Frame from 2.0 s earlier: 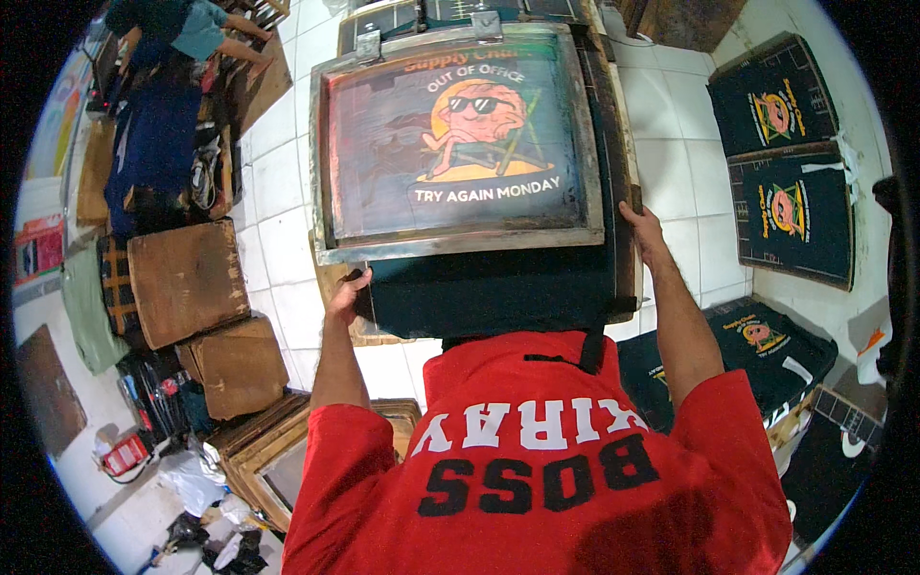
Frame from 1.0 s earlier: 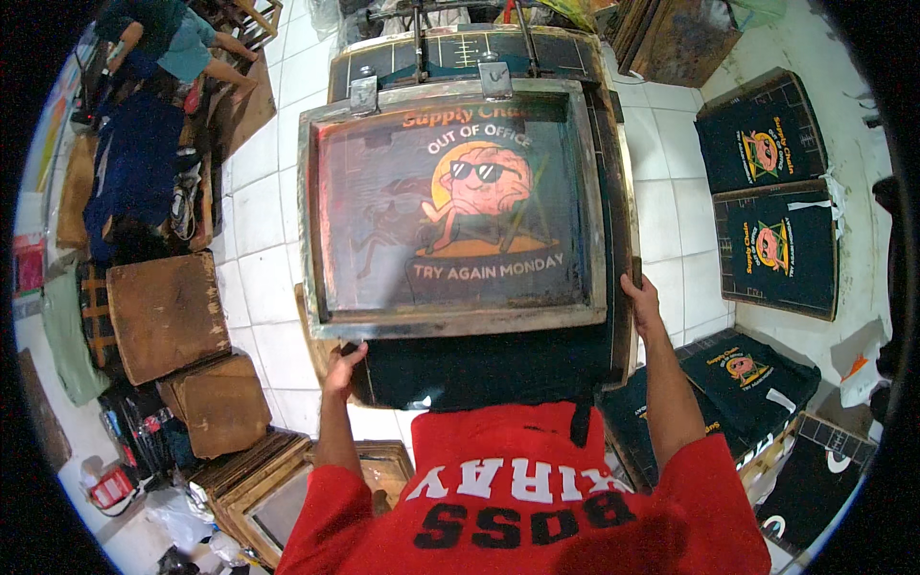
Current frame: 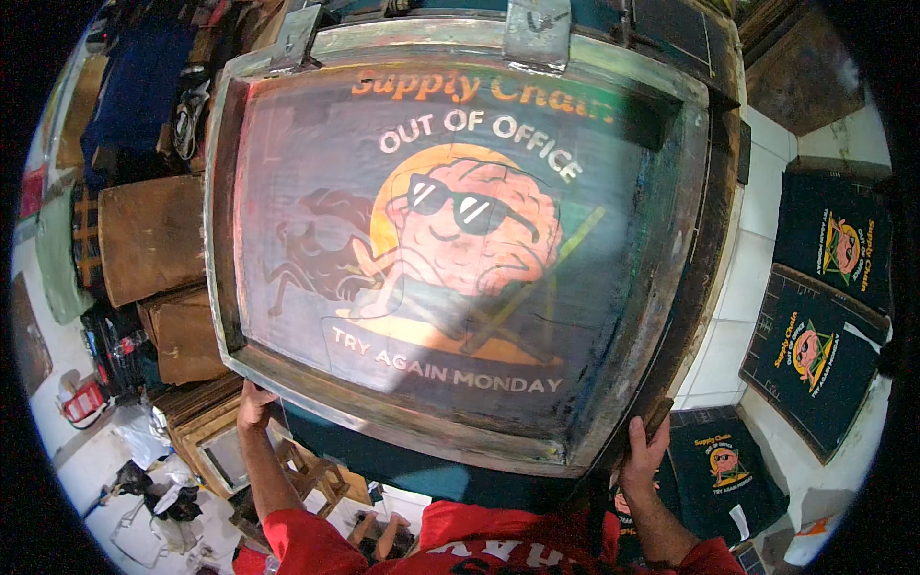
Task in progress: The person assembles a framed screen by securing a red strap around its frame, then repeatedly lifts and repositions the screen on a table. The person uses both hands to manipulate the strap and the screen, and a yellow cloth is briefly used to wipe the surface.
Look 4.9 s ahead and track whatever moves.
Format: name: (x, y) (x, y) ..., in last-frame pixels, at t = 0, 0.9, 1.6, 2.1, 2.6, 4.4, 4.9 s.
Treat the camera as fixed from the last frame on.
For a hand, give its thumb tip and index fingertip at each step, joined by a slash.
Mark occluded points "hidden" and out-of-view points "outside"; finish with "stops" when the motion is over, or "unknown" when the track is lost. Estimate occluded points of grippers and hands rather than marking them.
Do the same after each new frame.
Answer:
hinged printing screen frame: (438, 237) (438, 237) (438, 237) (438, 237) (367, 240) hidden (348, 279)
board with dark teal printed T-shirt: (453, 309) (457, 312) (450, 307) (428, 341) (428, 341) (479, 270) (463, 325)
left hand: (278, 389)/(265, 357) (284, 404)/(272, 370) (292, 382)/(283, 352) (262, 365)/(257, 357) (284, 386)/(266, 368) (312, 374)/(281, 362) (299, 402)/(252, 384)
right hand: (636, 420)/(650, 399) (645, 424)/(652, 409) (658, 401)/(661, 390) (485, 439)/(510, 418) (467, 520)/(476, 517) unknown

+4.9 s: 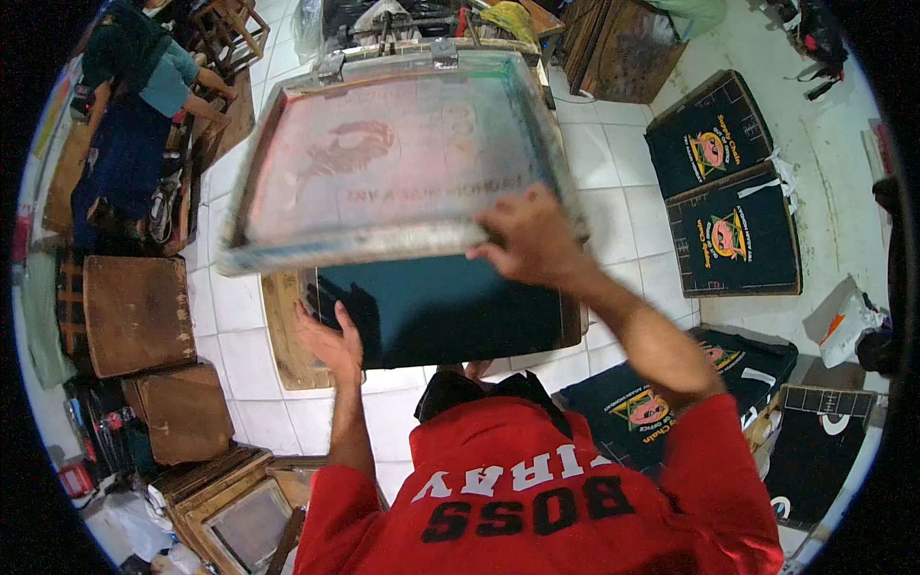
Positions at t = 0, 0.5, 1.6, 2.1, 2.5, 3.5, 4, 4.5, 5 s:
hinged printing screen frame: (395, 151) (409, 178) (431, 190) (431, 190) (431, 190) (405, 187) (406, 198) (411, 205) (409, 216)
board with dark teal printed T-shirt: (438, 273) (438, 273) (438, 273) (456, 217) (453, 219) (432, 216) (432, 216) (432, 216) (434, 226)
left hand: (338, 304)/(296, 301) (357, 339)/(319, 325) (295, 319)/(260, 311) (294, 330)/(292, 325) (297, 326)/(295, 324) (275, 291)/(275, 284) (286, 289)/(277, 284) (292, 329)/(304, 334) (318, 336)/(306, 337)
right hand: (475, 254)/(489, 226) (492, 250)/(500, 226) (570, 235)/(590, 231) (565, 257)/(565, 255) (564, 257)/(563, 253) (557, 213)/(572, 195) (542, 217)/(556, 191) (552, 220)/(563, 197) (589, 205)/(589, 207)

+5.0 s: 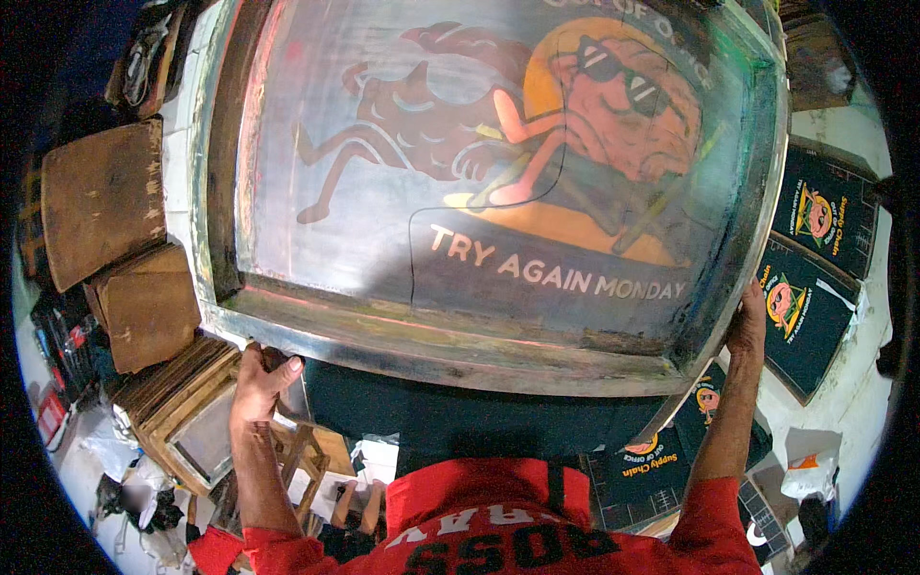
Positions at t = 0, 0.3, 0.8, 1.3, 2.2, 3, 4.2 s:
board with dark teal printed T-shirt: (553, 230) (553, 228) (552, 230) (560, 217) (574, 207) (575, 195) (570, 199)
left hand: (298, 360)/(280, 329) (299, 361)/(274, 328) (300, 359)/(278, 329) (299, 359)/(282, 330) (278, 366)/(256, 326) (285, 373)/(267, 336) (281, 376)/(263, 341)
right hand: (743, 276)/(734, 265) (743, 277)/(734, 264) (742, 279)/(735, 262) (737, 271)/(728, 266) (781, 151)/(756, 144) (776, 87)/(758, 89) (774, 91)/(759, 90)

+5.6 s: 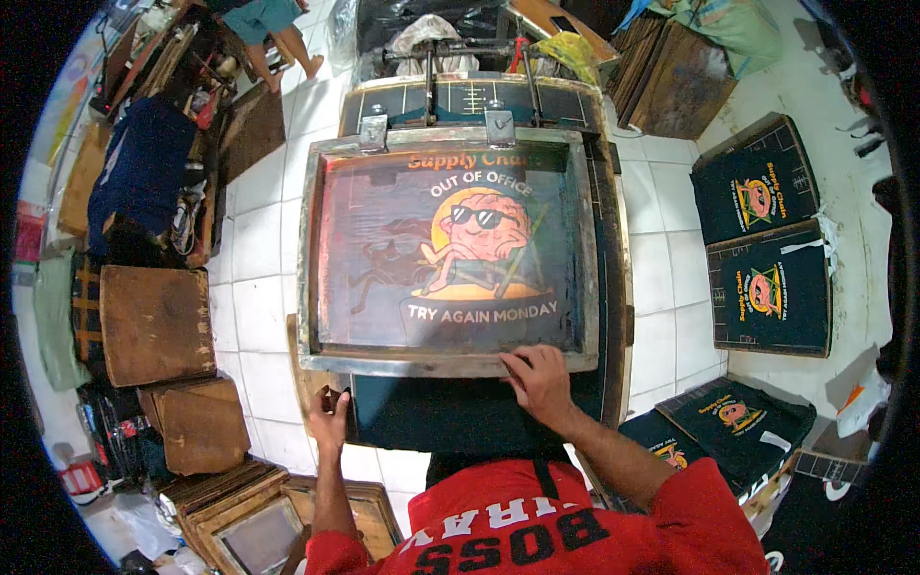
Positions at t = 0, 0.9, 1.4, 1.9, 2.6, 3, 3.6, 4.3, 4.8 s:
hinged printing screen frame: (448, 252) outside outside (354, 27) (357, 130) (446, 248) (441, 249) (450, 262) (472, 268)
left hand: (345, 395)/(326, 388) (358, 403)/(329, 401) (359, 403)/(331, 404) (360, 400)/(325, 400) (317, 385)/(298, 385) (295, 450)/(280, 451) (406, 352)/(375, 323) (397, 358)/(385, 330) (409, 361)/(395, 331)

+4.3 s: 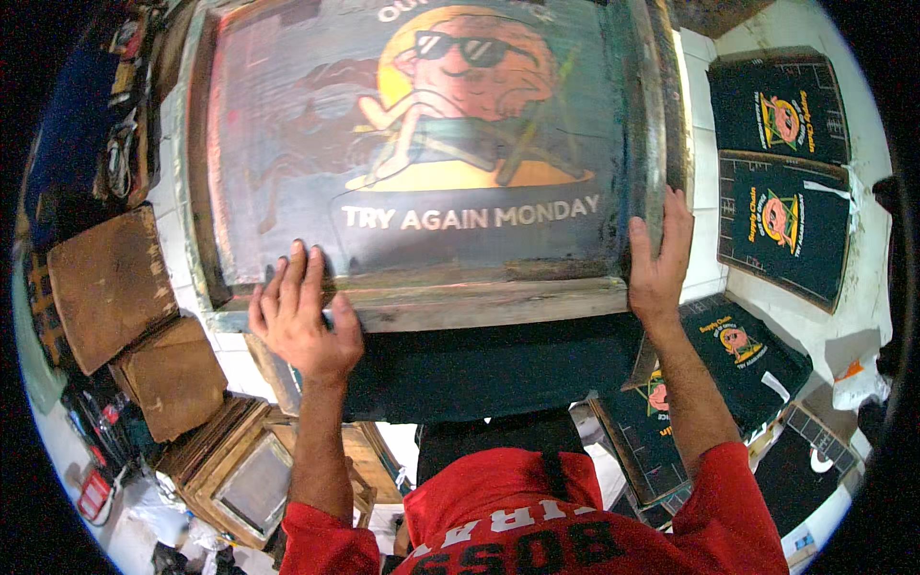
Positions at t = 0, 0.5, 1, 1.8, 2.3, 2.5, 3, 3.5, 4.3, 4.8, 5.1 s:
hinged printing screen frame: (417, 129) (457, 136) (455, 145) (455, 145) (455, 145) (455, 145) (455, 145) (455, 145) (454, 142) (446, 140) (446, 140)
board with dark teal printed T-shirt: (467, 180) (467, 180) (467, 180) (493, 194) (500, 186) (498, 188) (497, 187) (467, 190) (500, 183) (484, 187) (477, 188)
left hand: (338, 293)/(315, 249) (353, 302)/(326, 253) (309, 346)/(258, 312) (254, 362)/(247, 341) (259, 359)/(253, 341) (260, 359)/(253, 340) (260, 359)/(254, 344) (260, 357)/(250, 344) (273, 351)/(222, 335) (251, 357)/(251, 353) (262, 364)/(253, 346)
right hand: (637, 222)/(665, 192) (641, 232)/(672, 190) (674, 231)/(694, 200) (672, 150)/(654, 153) (667, 149)/(652, 144) (667, 148)/(651, 144) (669, 149)/(651, 146) (649, 214)/(683, 168) (635, 215)/(665, 167) (679, 203)/(667, 197) (669, 203)/(655, 196)

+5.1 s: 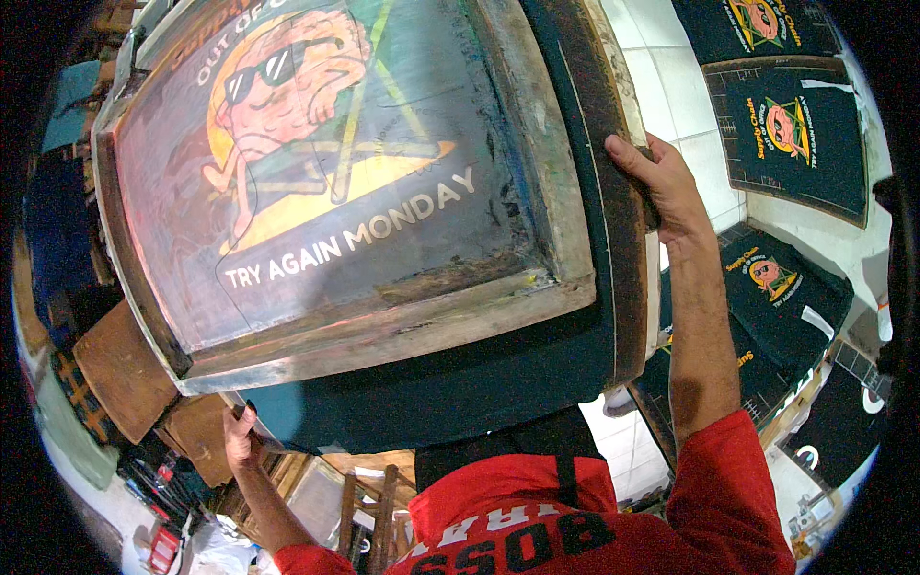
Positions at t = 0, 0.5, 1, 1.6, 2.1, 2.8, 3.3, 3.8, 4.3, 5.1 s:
hinged printing screen frame: (309, 165) (309, 165) (309, 165) (309, 165) (295, 171) (338, 161) (338, 161) (338, 161) (331, 170) (350, 189)
board with dark teal printed T-shirt: (359, 201) (359, 200) (359, 201) (351, 198) (337, 208) (337, 208) (394, 197) (391, 196) (393, 225) (399, 227)
left hand: (249, 409)/(245, 392) (245, 406)/(243, 392) (247, 409)/(243, 389) (248, 407)/(244, 386) (199, 386)/(202, 369) (227, 407)/(242, 379) (275, 406)/(263, 383) (257, 403)/(239, 374) (193, 393)/(202, 379) (197, 398)/(203, 381)
right hand: (611, 141)/(601, 135) (609, 141)/(599, 134) (609, 140)/(599, 133) (637, 130)/(616, 141) (586, 151)/(610, 96) (664, 125)/(670, 94) (656, 135)/(648, 135) (627, 140)/(640, 108) (632, 170)/(644, 132) (639, 136)/(630, 124)

